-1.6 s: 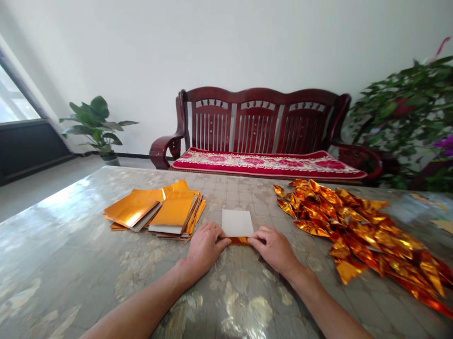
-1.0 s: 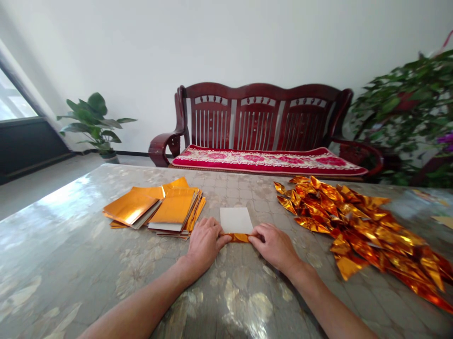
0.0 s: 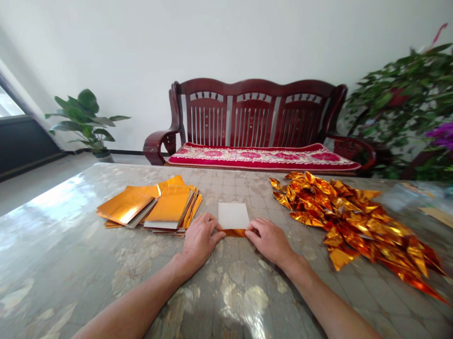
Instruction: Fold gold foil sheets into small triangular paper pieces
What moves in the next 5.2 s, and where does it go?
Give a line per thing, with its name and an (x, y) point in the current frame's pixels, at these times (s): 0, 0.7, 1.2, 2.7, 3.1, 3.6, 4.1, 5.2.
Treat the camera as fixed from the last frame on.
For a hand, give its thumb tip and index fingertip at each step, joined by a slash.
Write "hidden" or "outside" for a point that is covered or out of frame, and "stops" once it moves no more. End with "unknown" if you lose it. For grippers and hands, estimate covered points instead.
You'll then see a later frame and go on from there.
left hand: (223, 233)/(220, 234) (223, 231)/(217, 236) (223, 232)/(217, 236) (222, 231)/(216, 234) (227, 235)/(235, 234) (223, 248)/(230, 243) (223, 251)/(228, 249) (242, 263)/(246, 254)
right hand: (248, 231)/(250, 235) (250, 231)/(251, 236) (249, 232)/(251, 236) (250, 232)/(253, 236) (249, 231)/(247, 226) (247, 236)/(242, 243) (259, 231)/(251, 237) (250, 224)/(250, 226)

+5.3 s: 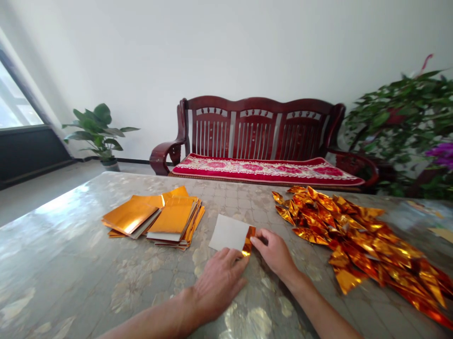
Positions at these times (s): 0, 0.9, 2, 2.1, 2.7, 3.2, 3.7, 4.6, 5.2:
gold foil sheet with white back: (232, 235) (242, 238) (247, 238) (247, 237) (242, 238) (234, 235) stops
left hand: (242, 275)/(248, 264) (218, 237)/(227, 236) (234, 265)/(239, 240) (238, 270)/(240, 240) (229, 250)/(237, 246) (226, 247)/(230, 248) (225, 243)/(220, 248) stops
right hand: (253, 236)/(253, 240) (263, 229)/(262, 224) (259, 238)/(254, 237) (257, 237)/(254, 236) (252, 241)/(252, 239) (248, 250)/(245, 253) (249, 244)/(247, 249) (249, 242)/(255, 249) (250, 242)/(255, 250)

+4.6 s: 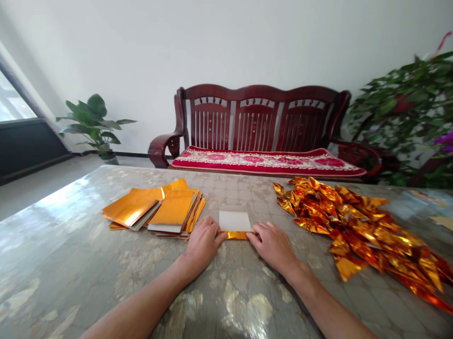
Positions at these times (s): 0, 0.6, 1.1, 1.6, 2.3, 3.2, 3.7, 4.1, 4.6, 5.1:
left hand: (225, 232)/(219, 239) (225, 233)/(218, 238) (225, 234)/(218, 238) (224, 234)/(221, 229) (225, 252)/(230, 247) (233, 257)/(237, 256) (232, 257)/(237, 257) (238, 251)/(252, 236) (231, 235)/(238, 234) (233, 242)/(238, 238)
right hand: (250, 232)/(256, 240) (251, 232)/(256, 240) (250, 233)/(256, 239) (250, 233)/(256, 239) (248, 241)/(241, 242) (254, 230)/(256, 227) (257, 229)/(258, 228) (260, 226)/(260, 213) (248, 237)/(246, 232) (248, 236)/(247, 240)

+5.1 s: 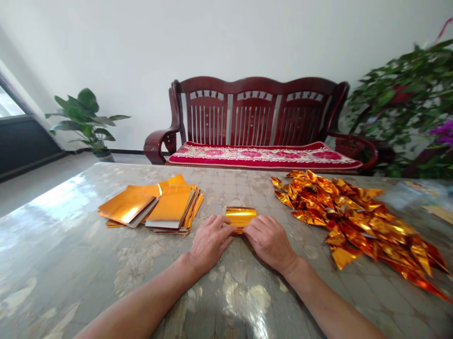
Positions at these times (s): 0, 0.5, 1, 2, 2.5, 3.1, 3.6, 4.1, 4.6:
left hand: (231, 236)/(236, 232) (229, 227)/(227, 232) (228, 225)/(228, 229) (228, 226)/(225, 224) (228, 228)/(225, 224) (229, 227)/(232, 221) (234, 240)/(241, 237) (234, 244)/(237, 242) (236, 252)/(240, 241)
right hand: (246, 230)/(246, 233) (246, 229)/(244, 230) (250, 226)/(247, 230) (249, 227)/(249, 230) (249, 228)/(249, 230) (249, 228)/(249, 229) (250, 227)/(249, 230) (251, 228)/(250, 231) (246, 238)/(240, 242)

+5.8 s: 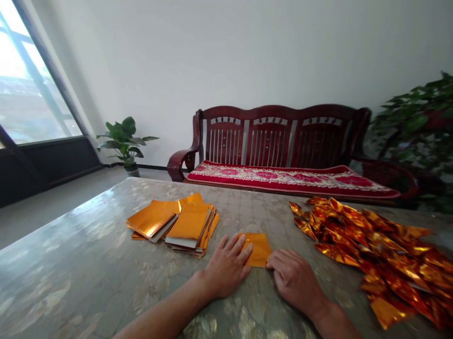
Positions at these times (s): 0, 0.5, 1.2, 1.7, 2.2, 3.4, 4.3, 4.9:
gold foil sheet with white back: (256, 249) (253, 251) (253, 250) (253, 263) (257, 249) (255, 250) stops
left hand: (252, 267)/(254, 247) (263, 304)/(261, 264) (259, 275)/(259, 269) (254, 258)/(261, 252) (244, 252)/(247, 252) (244, 251)/(238, 257) (246, 251)/(236, 255) (244, 253)/(235, 255)
right hand: (280, 267)/(270, 270) (272, 257)/(271, 260) (273, 254)/(272, 249) (265, 262)/(265, 257) (268, 256)/(265, 256) (266, 256)/(264, 257) stops

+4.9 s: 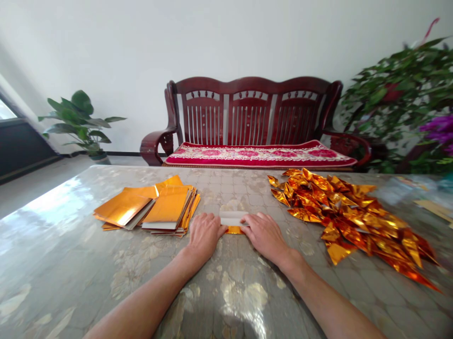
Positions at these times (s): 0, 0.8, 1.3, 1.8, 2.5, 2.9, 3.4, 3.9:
left hand: (225, 226)/(217, 229) (230, 241)/(237, 230) (230, 243)/(236, 231) (227, 242)/(232, 231) (224, 243)/(227, 236) stops

